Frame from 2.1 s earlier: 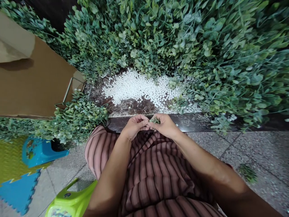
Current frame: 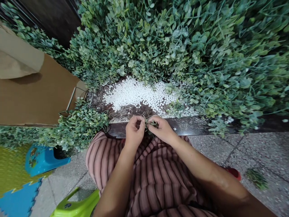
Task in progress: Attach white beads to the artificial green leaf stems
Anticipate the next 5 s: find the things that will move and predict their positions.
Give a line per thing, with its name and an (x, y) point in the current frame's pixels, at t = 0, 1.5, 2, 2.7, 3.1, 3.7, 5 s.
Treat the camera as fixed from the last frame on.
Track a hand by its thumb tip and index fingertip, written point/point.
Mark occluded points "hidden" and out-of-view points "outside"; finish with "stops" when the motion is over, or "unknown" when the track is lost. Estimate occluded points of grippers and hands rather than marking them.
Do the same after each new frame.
left hand: (144, 121)/(144, 122) (145, 120)/(145, 117) (145, 122)/(144, 119) (145, 122)/(143, 121) (142, 120)/(142, 119) (142, 115)/(145, 114) (147, 125)/(145, 123)
right hand: (149, 126)/(149, 127) (147, 125)/(148, 131) (148, 125)/(152, 130) (148, 126)/(153, 131) stops

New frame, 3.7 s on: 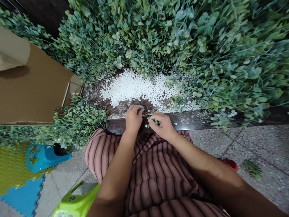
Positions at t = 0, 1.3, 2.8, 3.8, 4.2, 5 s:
left hand: (142, 110)/(144, 109) (147, 120)/(145, 118) (145, 116)/(143, 115) (146, 117)/(144, 117) (146, 116)/(144, 116) (146, 117)/(147, 114)

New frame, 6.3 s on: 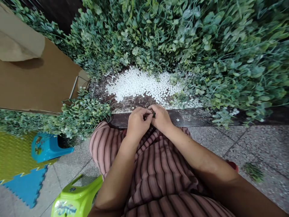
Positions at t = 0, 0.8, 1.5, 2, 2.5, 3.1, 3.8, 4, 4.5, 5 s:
green artificial leaf sprig: (150, 115) (149, 113) (148, 122) stops
left hand: (150, 115)/(152, 115) (149, 117)/(150, 118) (145, 113)/(144, 114) (132, 110)/(132, 107) (137, 108)/(137, 106) (147, 111)/(146, 108) (149, 112)/(146, 109) (148, 112)/(146, 109) stops
right hand: (151, 115)/(148, 113) (151, 117)/(146, 111) (149, 116)/(149, 117) (148, 114)/(151, 119) (147, 112)/(148, 115) (149, 112)/(149, 117) (150, 113)/(152, 118) stops

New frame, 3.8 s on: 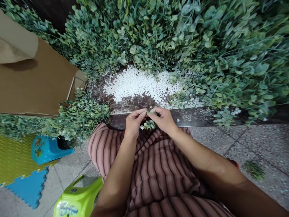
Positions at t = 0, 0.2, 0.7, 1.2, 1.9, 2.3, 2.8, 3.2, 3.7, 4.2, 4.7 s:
green artificial leaf sprig: (150, 122) (149, 122) (149, 122) (149, 122) (149, 122) (150, 122) (152, 122) (150, 120) (140, 116) hidden hidden
left hand: (148, 113)/(145, 110) (147, 113)/(145, 110) (146, 111)/(144, 109) (146, 111)/(145, 109) (146, 112)/(145, 110) (145, 111)/(148, 110) (148, 112)/(151, 110) (148, 111)/(148, 110) (134, 108)/(132, 109) (97, 117)/(94, 115) (148, 112)/(148, 107)
right hand: (150, 114)/(152, 119) (150, 114)/(152, 119) (150, 113)/(151, 118) (150, 113)/(152, 118) (147, 112)/(147, 115) (149, 111)/(148, 114) (150, 110)/(150, 115) (149, 109)/(153, 115) (150, 110)/(149, 107) (178, 101)/(177, 94) (184, 84)/(184, 85)

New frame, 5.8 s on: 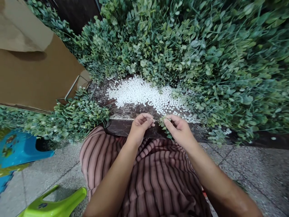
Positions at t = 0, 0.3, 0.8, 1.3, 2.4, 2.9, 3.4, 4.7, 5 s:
green artificial leaf sprig: (166, 125) (163, 129) (163, 130) (162, 131) (163, 131) (162, 131) (162, 134) (157, 132) (156, 131)
left hand: (154, 119)/(152, 118) (158, 124)/(156, 122) (156, 124)/(157, 123) (157, 123)/(157, 123) (156, 124)/(156, 123) (156, 124)/(156, 122) (156, 122)/(156, 121) stops
right hand: (164, 120)/(162, 123) (160, 124)/(159, 127) (161, 125)/(158, 128) (160, 126)/(159, 129) (160, 126)/(160, 130) (160, 125)/(159, 129) (159, 125)/(159, 128) (156, 123)/(156, 126) (156, 122)/(155, 125)

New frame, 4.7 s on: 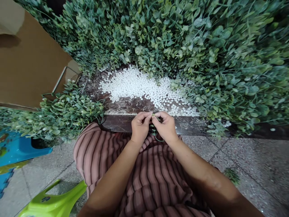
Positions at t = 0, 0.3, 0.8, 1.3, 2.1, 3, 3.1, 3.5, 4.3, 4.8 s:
green artificial leaf sprig: (154, 127) (154, 127) (154, 126) (154, 125) (152, 125) (153, 125) (152, 125) (153, 125) (153, 119) (147, 114)
left hand: (151, 116)/(153, 114) (152, 116)/(154, 114) (150, 115)/(152, 112) (149, 116)/(153, 111) (149, 113)/(150, 112) (149, 113)/(150, 112) (149, 112)/(150, 111) (151, 112)/(150, 112) (159, 125)/(156, 122) (156, 123)/(153, 119)
right hand: (154, 117)/(154, 121) (154, 116)/(153, 120) (154, 115)/(153, 119) (154, 115)/(153, 120) (152, 115)/(151, 118) (152, 113)/(151, 117) (152, 114)/(151, 117) (152, 113)/(152, 118) (155, 111)/(153, 112) (154, 120)/(153, 116)

